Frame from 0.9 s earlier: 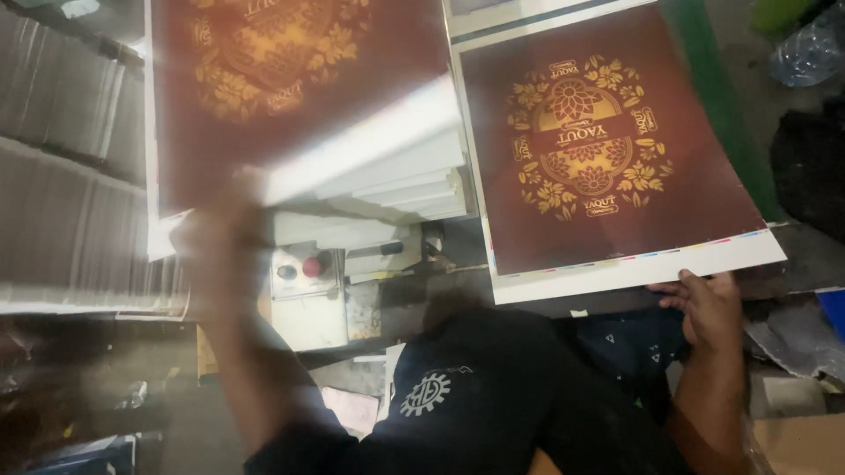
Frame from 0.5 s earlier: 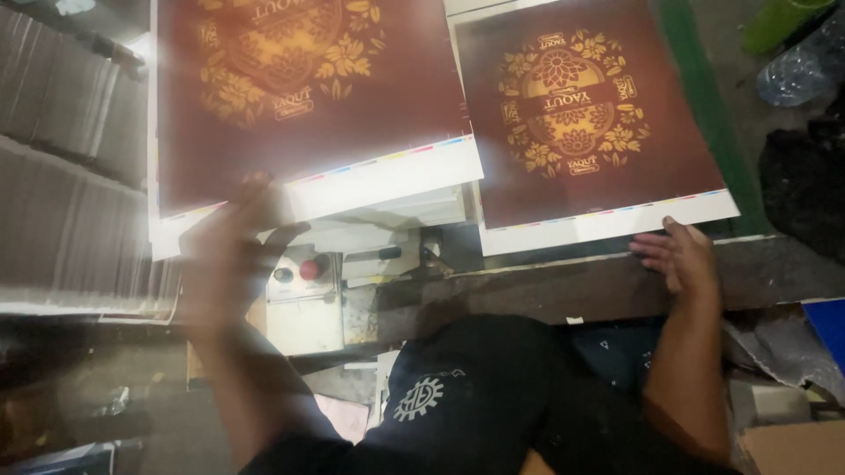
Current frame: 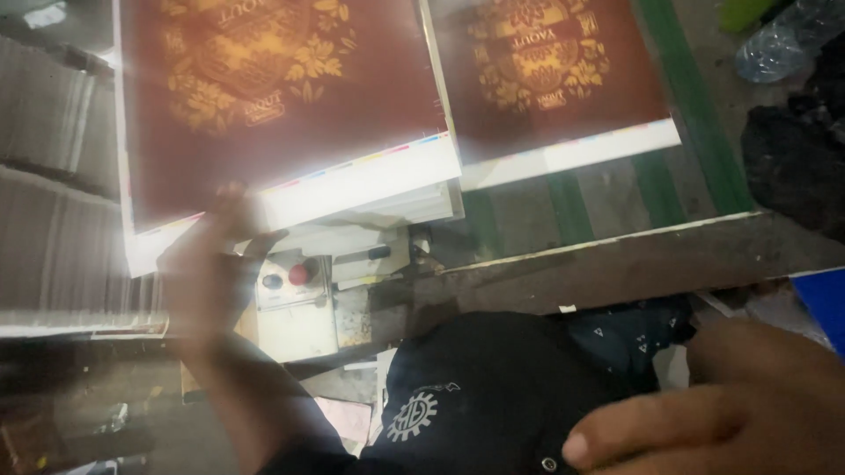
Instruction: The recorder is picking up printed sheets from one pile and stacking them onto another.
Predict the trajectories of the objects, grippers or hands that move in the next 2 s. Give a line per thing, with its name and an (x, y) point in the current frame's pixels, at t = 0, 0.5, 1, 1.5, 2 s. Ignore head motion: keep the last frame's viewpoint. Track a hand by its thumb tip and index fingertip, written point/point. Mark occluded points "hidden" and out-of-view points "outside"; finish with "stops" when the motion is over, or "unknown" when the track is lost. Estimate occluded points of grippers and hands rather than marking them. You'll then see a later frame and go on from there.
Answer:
maroon and gold printed sheet: (271, 79) (225, 64) (416, 47) (572, 98) (563, 114)
maroon and gold printed sheet: hidden (345, 91) (345, 91) (252, 74) (274, 100)
left hand: (276, 236)/(243, 194) (224, 210)/(224, 194) (473, 261)/(472, 226) (329, 219)/(275, 184) (307, 234)/(286, 215)

